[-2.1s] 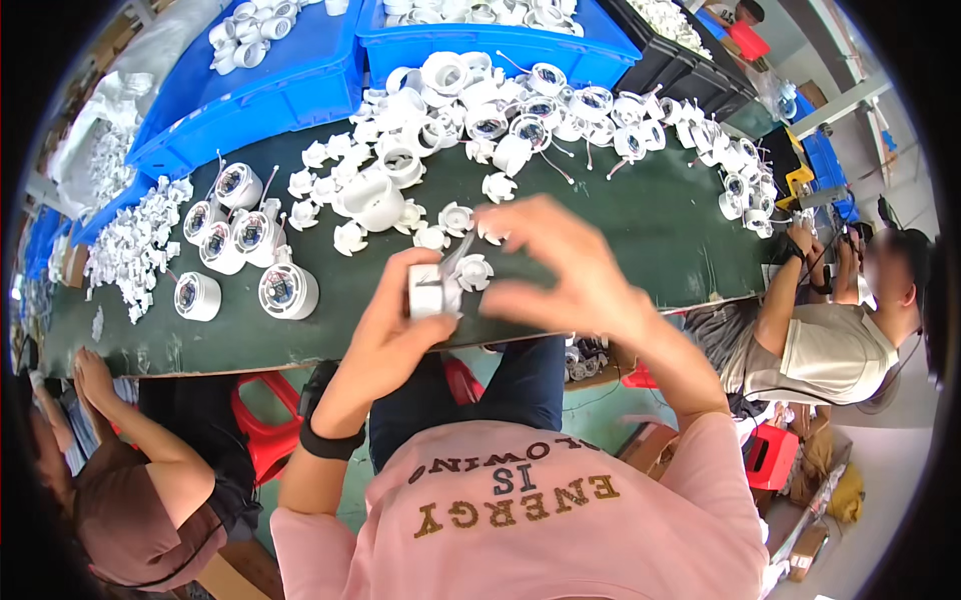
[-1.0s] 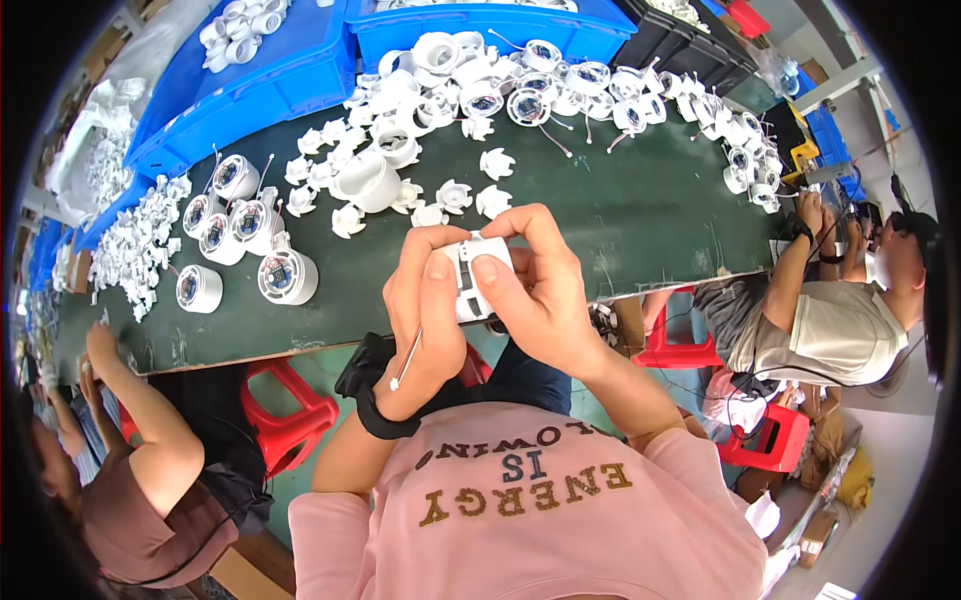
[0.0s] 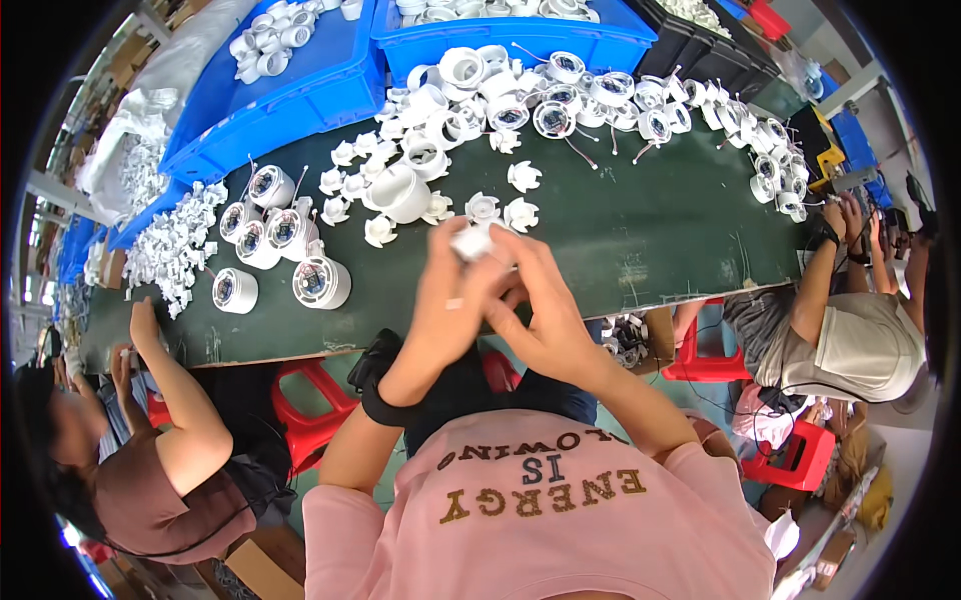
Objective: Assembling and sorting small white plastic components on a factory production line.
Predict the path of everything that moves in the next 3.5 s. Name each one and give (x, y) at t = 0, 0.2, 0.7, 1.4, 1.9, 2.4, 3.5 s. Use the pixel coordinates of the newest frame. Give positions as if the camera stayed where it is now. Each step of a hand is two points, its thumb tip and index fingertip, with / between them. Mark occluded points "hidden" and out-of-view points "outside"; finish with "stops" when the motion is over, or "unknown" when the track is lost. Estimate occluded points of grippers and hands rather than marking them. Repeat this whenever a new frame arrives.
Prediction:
white wired motor module: (473, 243) (553, 250) (535, 262) (508, 319) (509, 309) (359, 277) (218, 246)
white plastic front ring: (536, 249) (538, 231) (495, 256) hidden hidden hidden hidden
white vented housing cup: (396, 192) (396, 192) (453, 235) (474, 311) (482, 301) (357, 277) (227, 251)
white wired motor module: (554, 118) (554, 118) (554, 118) (554, 118) (554, 118) (549, 112) (602, 196)
left hand: (489, 251)/(471, 224) (495, 266)/(429, 183) (462, 251)/(428, 206) (463, 292)/(479, 268) (517, 324)/(467, 258) (357, 263)/(353, 251) (548, 182)/(557, 168)
right hand: (495, 300)/(506, 226) (533, 249)/(540, 208) (531, 283)/(527, 217) (505, 360)/(515, 276) (508, 352)/(516, 272) (549, 128)/(536, 94) (607, 208)/(604, 175)

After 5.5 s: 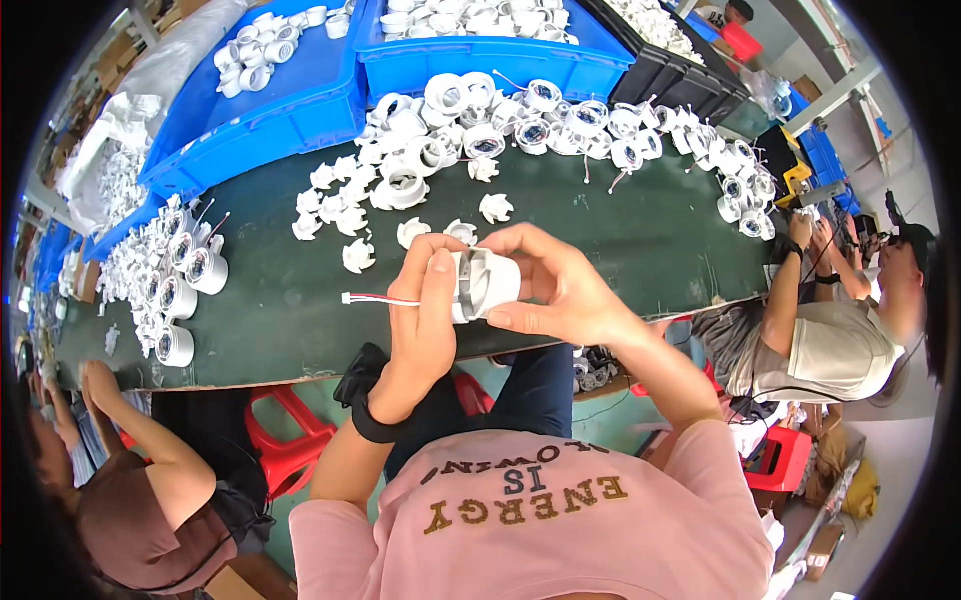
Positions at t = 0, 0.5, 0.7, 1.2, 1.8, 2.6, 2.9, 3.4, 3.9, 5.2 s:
white wired motor module: (458, 285) (475, 303) (478, 311) (468, 336) (476, 358) (430, 252) (498, 210) (523, 202) (537, 216) (586, 322)
white plastic front ring: (500, 282) (497, 301) (505, 303) (496, 329) (500, 356) (451, 249) (493, 203) (525, 234) (543, 244) (517, 310)
left hand: (445, 256)/(461, 257) (455, 267)/(473, 269) (454, 278)/(474, 277) (439, 304)/(466, 299) (450, 331)/(473, 319) (426, 225)/(437, 233) (464, 235)/(438, 171) (262, 66)/(246, 60) (262, 53)/(257, 43) (422, 241)/(472, 251)
right hand: (497, 321)/(481, 247) (502, 332)/(493, 263) (507, 340)/(507, 260) (492, 371)/(497, 286) (497, 393)/(514, 321) (452, 297)/(469, 220) (481, 231)/(491, 185) (526, 255)/(542, 217) (554, 228)/(561, 248) (540, 381)/(559, 262)

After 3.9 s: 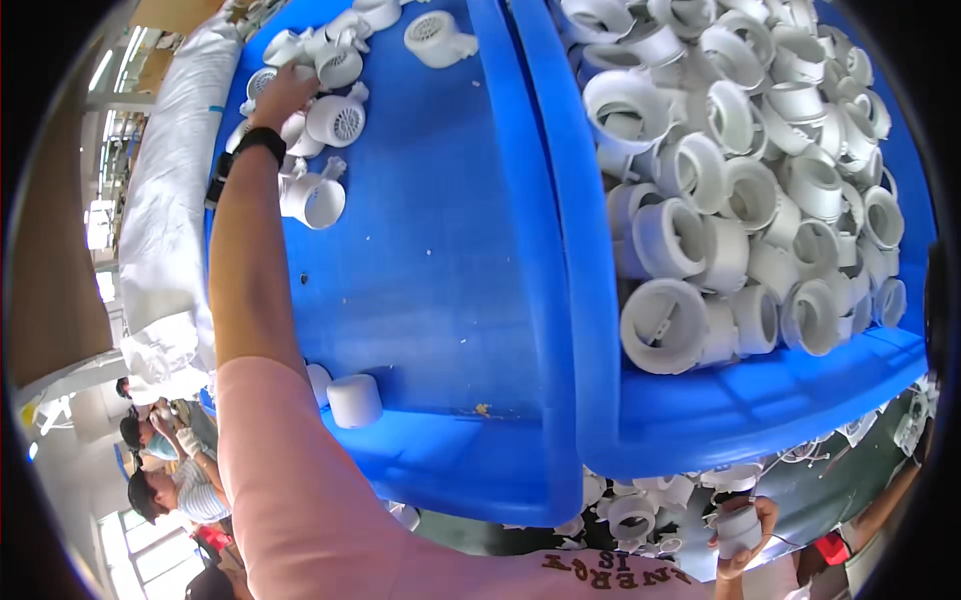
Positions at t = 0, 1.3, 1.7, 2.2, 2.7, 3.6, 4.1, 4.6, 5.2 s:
white wired motor module: (739, 532) outside outside outside (503, 591) (436, 571) stops
white plastic front ring: (736, 519) outside hidden hidden hidden hidden hidden hidden hidden
white vented housing cup: hidden outside outside outside (502, 586) (442, 565) stops
white wired motor module: hidden hidden hidden hidden hidden hidden (811, 492) (832, 465) (760, 498)
left hand: (312, 81)/(297, 64) outside outside outside (508, 573)/(498, 553) (383, 526)/(370, 506) (432, 561)/(408, 567) (681, 544)/(689, 541) (676, 528)/(667, 529)
right hand: (743, 550)/(753, 498) outside outside outside (825, 512)/(857, 503) (908, 375)/(916, 353) (824, 503)/(829, 495) (819, 496)/(823, 484) (755, 511)/(771, 497)

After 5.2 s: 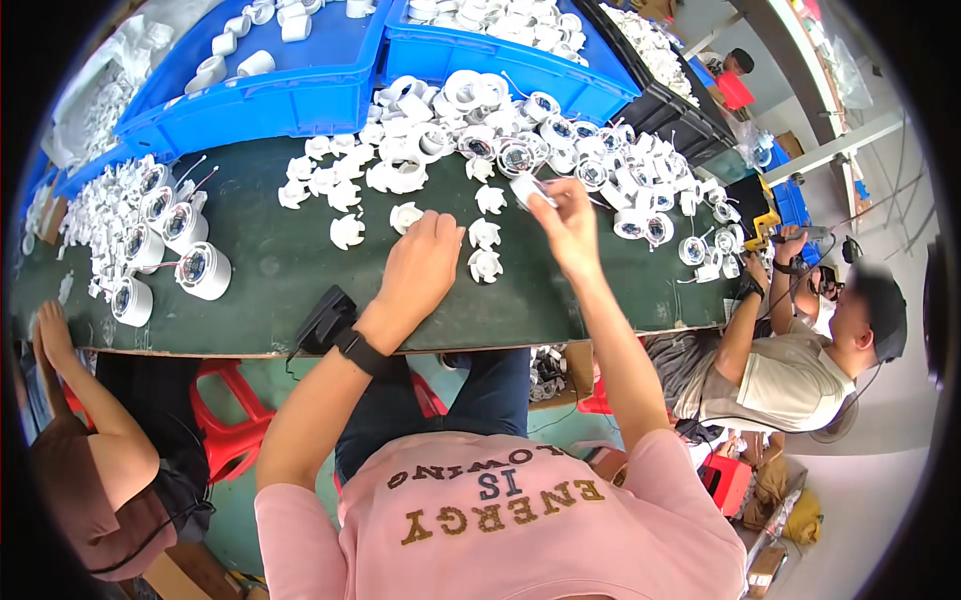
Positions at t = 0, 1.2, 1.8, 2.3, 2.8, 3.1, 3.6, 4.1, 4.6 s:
white wired motor module: (529, 189) (512, 187) (502, 192) (499, 180) (342, 266) (345, 278) (390, 291) (398, 324) (402, 314)
small white fan impeller: hidden (432, 247) (432, 247) (432, 247) (373, 266) (367, 268) (402, 293) hidden hidden
white plastic front ring: (401, 169) (401, 169) (401, 169) (401, 169) (401, 169) (411, 179) (427, 289) (439, 323) (433, 313)
left hand: (459, 239)/(448, 235) (340, 69)/(305, 41) (339, 68)/(304, 39) (341, 79)/(310, 42) (363, 268)/(363, 242) (327, 238)/(361, 237) (374, 247)/(406, 261) (383, 290)/(413, 284) (403, 289)/(416, 276)
right hand: (531, 199)/(541, 188) (514, 200)/(520, 167) (509, 205)/(507, 167) (488, 199)/(528, 145) (408, 228)/(402, 172) (416, 190)/(428, 204) (437, 322)/(426, 265) (446, 361)/(443, 282) (424, 359)/(433, 262)

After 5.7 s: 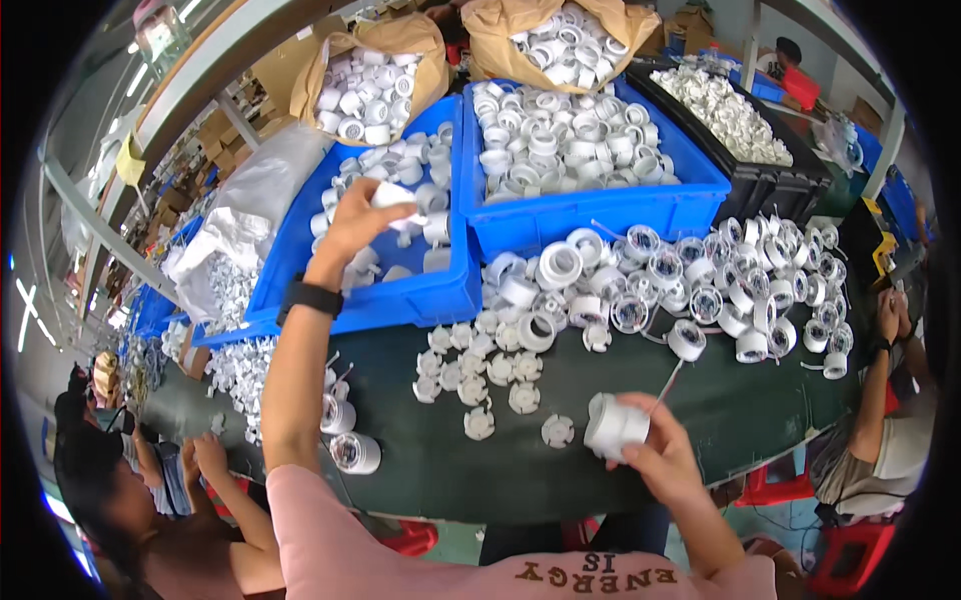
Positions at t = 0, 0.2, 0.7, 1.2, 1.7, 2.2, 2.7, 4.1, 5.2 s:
white wired motor module: (631, 429) (630, 431) (578, 525) (593, 489) (399, 451) (360, 436) stops
white vented housing cup: (393, 202) (484, 381) (550, 523) (568, 480) (399, 452) (368, 438) stops
white wired motor module: (752, 345) (752, 345) (752, 345) (752, 345) (749, 339) (637, 389) (600, 394) (486, 482) (511, 522)
small white fan impeller: (557, 430) (557, 430) (557, 430) (557, 430) (557, 430) (557, 430) (557, 430) (526, 465) (529, 499)
white plastic front ring: (536, 330) (536, 330) (536, 330) (536, 330) (536, 330) (536, 330) (536, 330) (548, 471) (550, 508)
left hand: (417, 214)/(395, 197) (469, 352)/(489, 330) (522, 484)/(553, 492) (543, 496)/(548, 461) (402, 446)/(398, 443) (415, 449)/(397, 438) (490, 493)/(476, 477) (489, 460)/(506, 448) (506, 525)/(515, 475)
right hand: (622, 450)/(625, 393) (614, 468)/(624, 380) (566, 565)/(576, 493) (567, 520)/(594, 465) (735, 341)/(765, 321) (647, 396)/(643, 358) (610, 395)/(598, 361) (540, 494)/(548, 455) (554, 499)/(543, 486)

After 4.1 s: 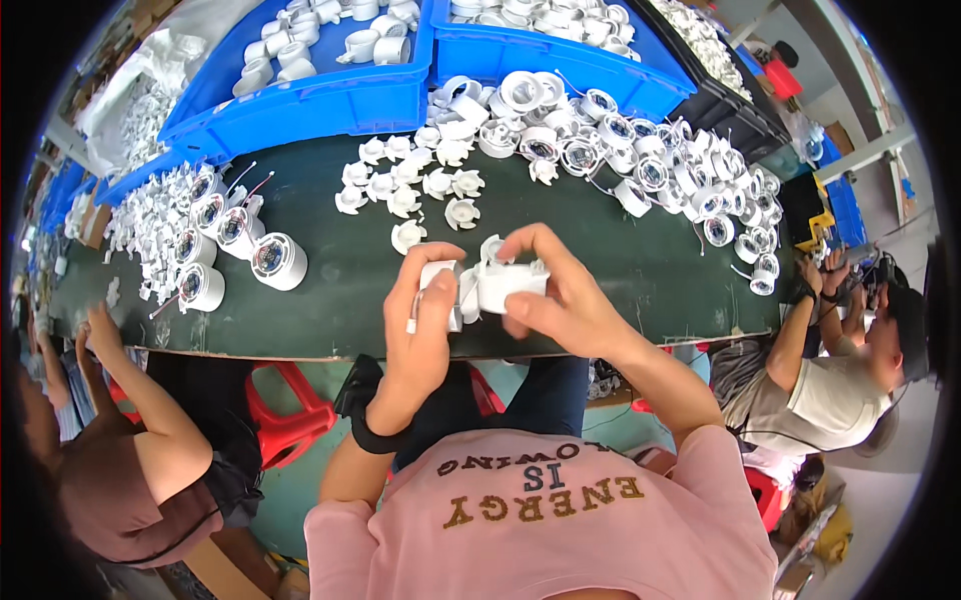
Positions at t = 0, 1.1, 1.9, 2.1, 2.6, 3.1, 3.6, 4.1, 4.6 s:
white wired motor module: (437, 295) (484, 332) (487, 344) (495, 352) (493, 359) (492, 245) (593, 193) (599, 193) (594, 302)
small white fan impeller: (470, 294) (480, 323) hidden hidden hidden hidden hidden hidden hidden
white plastic front ring: (510, 286) (522, 325) (510, 342) (521, 349) (516, 350) (509, 241) (572, 183) (576, 182) hidden
white vented housing cup: hidden hidden hidden hidden hidden hidden (363, 42) (393, 25) (529, 304)
left hand: (442, 268)/(458, 261) (478, 335)/(480, 279) (478, 343)/(483, 300) (490, 356)/(494, 304) (496, 369)/(495, 315) (491, 238)/(483, 218) (350, 54)/(349, 24) (394, 55)/(387, 23) (530, 323)/(522, 239)
right hand: (500, 315)/(505, 274) (531, 308)/(508, 301) (523, 318)/(510, 321) (530, 325)/(516, 328) (512, 343)/(516, 339) (507, 272)/(523, 225) (582, 201)/(589, 170) (602, 203)/(592, 171) (573, 350)/(578, 255)

